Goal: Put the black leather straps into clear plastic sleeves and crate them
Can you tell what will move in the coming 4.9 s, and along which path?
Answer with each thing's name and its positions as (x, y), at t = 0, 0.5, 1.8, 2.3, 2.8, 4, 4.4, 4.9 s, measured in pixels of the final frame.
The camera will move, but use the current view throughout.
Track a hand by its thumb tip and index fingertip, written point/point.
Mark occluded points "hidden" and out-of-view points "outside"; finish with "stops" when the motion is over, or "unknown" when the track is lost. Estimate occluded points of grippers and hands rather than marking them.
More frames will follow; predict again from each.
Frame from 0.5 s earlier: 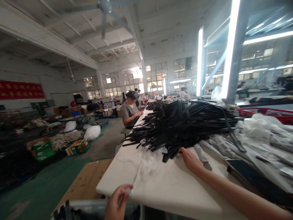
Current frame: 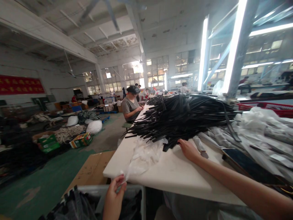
black leather strap: (181, 141) (199, 181) hidden (205, 191) (191, 210) (171, 201) (175, 217) outside
clear plastic sleeve: (128, 170) (128, 172) hidden hidden outside outside outside outside
left hand: (125, 182)/(123, 178) (123, 180)/(129, 174) unknown
right hand: (181, 145)/(177, 144) (142, 180)/(136, 173) unknown

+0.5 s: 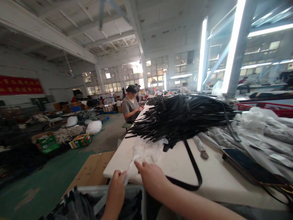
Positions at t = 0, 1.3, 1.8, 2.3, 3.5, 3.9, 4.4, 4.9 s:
black leather strap: (199, 180) hidden (205, 190) (192, 210) (172, 201) (176, 216) outside outside
clear plastic sleeve: (128, 172) hidden hidden outside outside outside outside outside

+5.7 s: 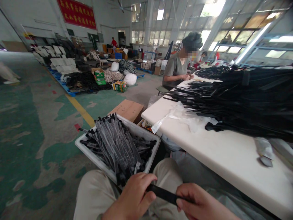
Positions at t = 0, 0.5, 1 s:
black leather strap: (160, 192) (156, 186) (164, 174)
clear plastic sleeve: (136, 171) (145, 181) (132, 142)
left hand: (153, 197)/(157, 182) (151, 180)/(147, 187) (160, 153)/(152, 163)
right hand: (175, 204)/(181, 213) (178, 197)/(185, 210) (205, 205)/outside

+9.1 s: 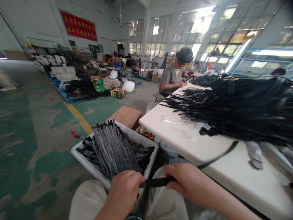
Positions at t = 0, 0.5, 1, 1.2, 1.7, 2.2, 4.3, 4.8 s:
black leather strap: (192, 170) (167, 173) (167, 169) (165, 163) (160, 156) (154, 152) (122, 167) hidden
clear plastic sleeve: (136, 185) (144, 182) (151, 173) (149, 166) (145, 162) (133, 165) (122, 167) hidden
left hand: (141, 179)/(143, 187) (148, 175)/(147, 185) (157, 182)/(158, 182) (155, 173)/(155, 174) (160, 152)/(153, 165) (157, 148)/(151, 159) unknown
right hand: (167, 187)/(168, 185) (178, 173)/(179, 179) (165, 171)/(167, 174) (166, 165)/(170, 167) (168, 154)/(172, 160) (170, 151)/(177, 156) (127, 189)/(123, 179) (199, 130)/(197, 128)

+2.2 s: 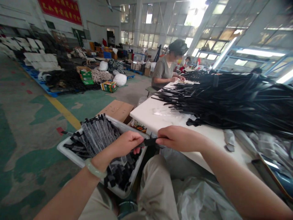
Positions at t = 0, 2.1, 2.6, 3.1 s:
black leather strap: (143, 143) (112, 160) hidden hidden
clear plastic sleeve: (121, 156) (112, 160) hidden hidden
clear plastic sleeve: hidden hidden (183, 123) (175, 124)
right hand: (158, 141)/(164, 146) (118, 180)/(114, 171) (185, 121)/(184, 120) (178, 122)/(178, 123)

